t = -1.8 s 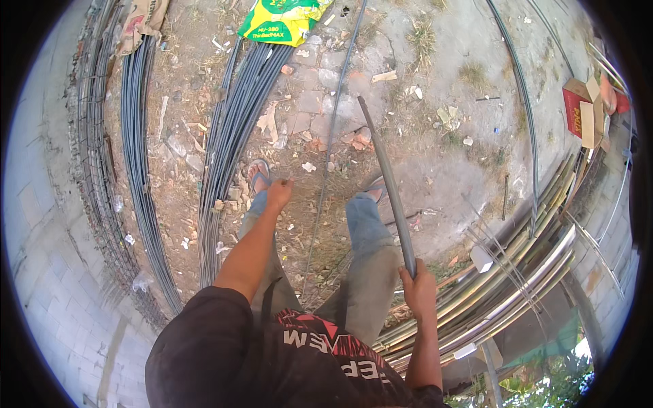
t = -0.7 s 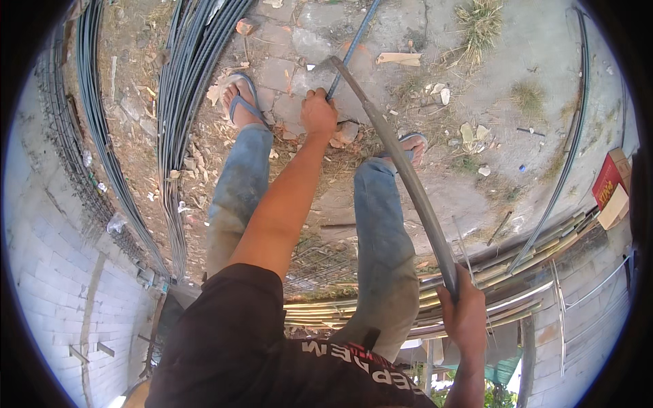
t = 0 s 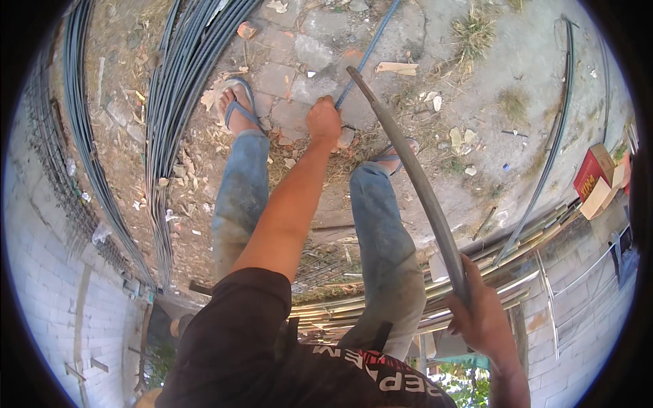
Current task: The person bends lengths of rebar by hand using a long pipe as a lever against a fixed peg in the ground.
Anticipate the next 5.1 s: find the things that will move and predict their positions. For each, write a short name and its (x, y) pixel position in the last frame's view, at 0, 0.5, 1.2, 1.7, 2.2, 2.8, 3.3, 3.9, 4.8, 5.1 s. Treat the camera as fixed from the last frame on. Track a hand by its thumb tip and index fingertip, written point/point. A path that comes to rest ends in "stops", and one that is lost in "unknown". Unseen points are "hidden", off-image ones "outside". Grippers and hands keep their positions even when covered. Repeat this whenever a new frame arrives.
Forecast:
steel pipe bending lever: (419, 180) (363, 189) (417, 196) (386, 189) (347, 181) (332, 167) (459, 195) (404, 253) (449, 289) (476, 292)
long straight rebar: (338, 105) (342, 115) (351, 93) (339, 88) (309, 17) stops
left hand: (340, 110)/(330, 108) (352, 161)/(351, 179) (348, 92)/(340, 90) (340, 93)/(335, 90) (339, 161)/(343, 182) (337, 211)/(324, 217) (266, 185)/(260, 187) (311, 160)/(297, 158) (367, 307)/(373, 303) (381, 313)/(382, 306)
right hand: (455, 298)/(465, 265) (357, 292)/(375, 273) (434, 297)/(442, 270) (393, 306)/(412, 276) (329, 286)/(351, 267) (313, 267)/(329, 260) (392, 328)/(396, 316) (374, 296)/(373, 300) (465, 311)/(468, 312) (478, 310)/(480, 310)

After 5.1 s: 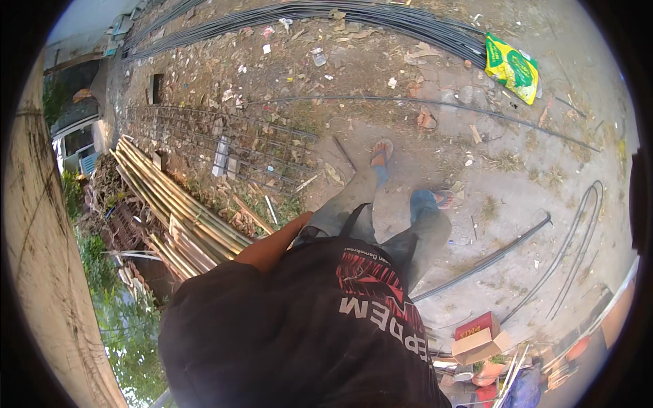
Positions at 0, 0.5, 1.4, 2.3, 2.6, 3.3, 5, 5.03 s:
steel pipe bending lever: (413, 260) (440, 284) (484, 313) (521, 302) (527, 298) (521, 300) (530, 325) (531, 325)
long bent rebar: (594, 185) (594, 185) (594, 185) (597, 179) (579, 180) (608, 194) (453, 144) (450, 141)
left hand: (319, 221)/(318, 222) (365, 207)/(360, 201) (496, 187)/(488, 182) (576, 275)/(578, 269) (572, 272)/(576, 265) (563, 304)/(564, 299) (578, 205)/(571, 204) (576, 202)/(569, 200)
right hand: (400, 279)/(397, 285) (420, 301)/(415, 304) (476, 318)/(468, 321) (522, 322)/(514, 319) (535, 317)/(524, 314) (517, 311)/(512, 309) (526, 337)/(525, 336) (526, 336)/(526, 335)

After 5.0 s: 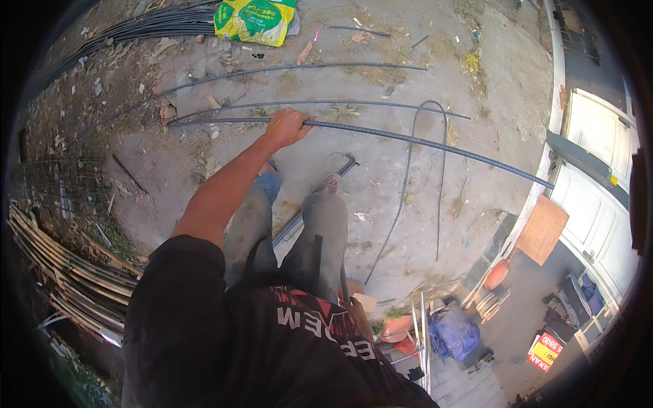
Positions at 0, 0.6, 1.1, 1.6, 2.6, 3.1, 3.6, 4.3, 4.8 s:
steel pipe bending lever: (344, 286) (387, 195) (419, 110) (353, 31) (244, 55) (270, 29) (417, 98) (380, 83) (384, 27)
long bent rebar: (168, 124) (157, 115) (152, 93) (146, 89) (71, 134) (74, 118) (109, 131) (133, 108) (146, 103)
left hand: (312, 124)/(302, 126) (317, 129)/(308, 119) (338, 49)/(331, 52) unknown
right hand: (341, 301)/(344, 299) (387, 236)/(390, 241) (432, 137)/(435, 148) (381, 45)/(391, 48) (272, 58)/(284, 57) (320, 39)/(326, 38) (427, 122)/(432, 127) (417, 108)/(417, 104) (417, 56)/(420, 58)

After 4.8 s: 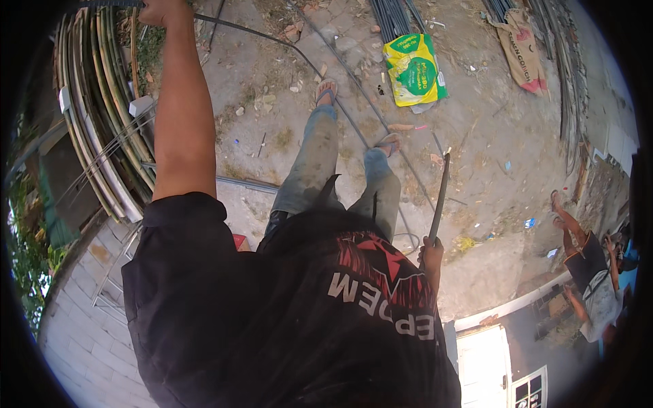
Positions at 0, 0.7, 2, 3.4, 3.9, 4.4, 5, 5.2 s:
steel pipe bending lever: (440, 204) (402, 135) (334, 86) (251, 33) (311, 79) (290, 69) (248, 22) (258, 42)
long bent rebar: (294, 47) outside (282, 20) (292, 42) (276, 31) (294, 53) (304, 61) (293, 46)
right hand: (426, 237)/(426, 237) (407, 186)/(409, 186) (356, 120)/(367, 126) (241, 41)/(241, 44) (320, 112)/(324, 117) (285, 86)/(286, 93) (242, 21)/(238, 21) (249, 48)/(247, 53)

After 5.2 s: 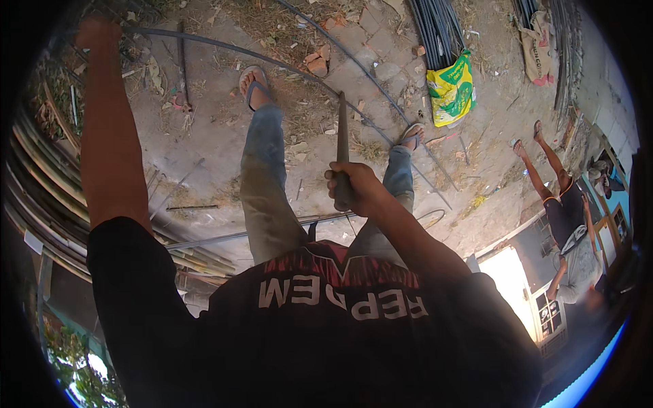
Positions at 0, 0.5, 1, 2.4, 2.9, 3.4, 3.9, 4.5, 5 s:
steel pipe bending lever: (343, 146) (383, 154) (379, 150) (345, 142) (364, 148) (344, 212) (287, 196) (284, 148) (319, 176)
long bent rebar: (332, 90) (330, 93) (313, 80) (308, 70) (292, 61) (292, 61) (319, 72) (310, 75) (296, 108)
left hand: (110, 24)/(95, 30) (55, 124)/(67, 118) (80, 44)/(78, 44) outside outside (251, 62)/(237, 53) (299, 50)/(303, 33) (298, 69)/(292, 54) (292, 116)/(286, 99)
right hand: (338, 163)/(336, 169) (401, 196)/(403, 197) (404, 202)/(403, 199) (354, 172)/(346, 174) (353, 204)/(352, 194) (316, 246)/(316, 245) (253, 218)/(252, 219) (238, 157)/(236, 161) (276, 156)/(270, 156)

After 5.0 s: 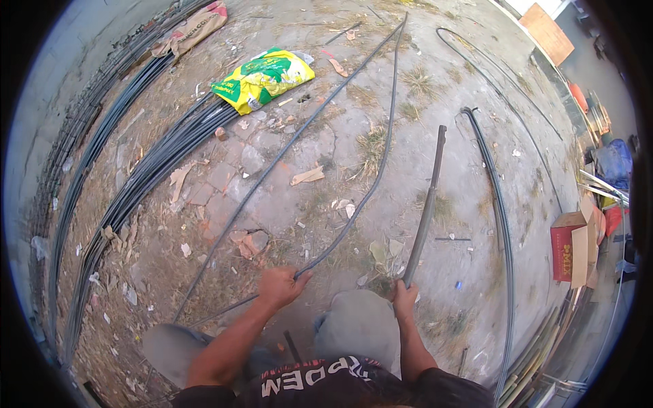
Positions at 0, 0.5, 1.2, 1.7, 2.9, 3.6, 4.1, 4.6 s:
steel pipe bending lever: (426, 214) (424, 228) (440, 306) (456, 403) (606, 243) (181, 77) (237, 208) (129, 240)
long bent rebar: (304, 269) (280, 257) (216, 280) (226, 298) (281, 348) (189, 285) (210, 256) (209, 266)
left hand: (311, 276)/(293, 282) (294, 258)/(275, 269) (201, 292)/(201, 313) (232, 305)/(222, 317) (283, 347)/(267, 363) (179, 292)/(172, 313) (207, 267)/(196, 296) (200, 274)/(191, 307)
right hand: (396, 281)/(395, 289) (424, 297)/(426, 300) (432, 360)/(436, 369) outside unknown

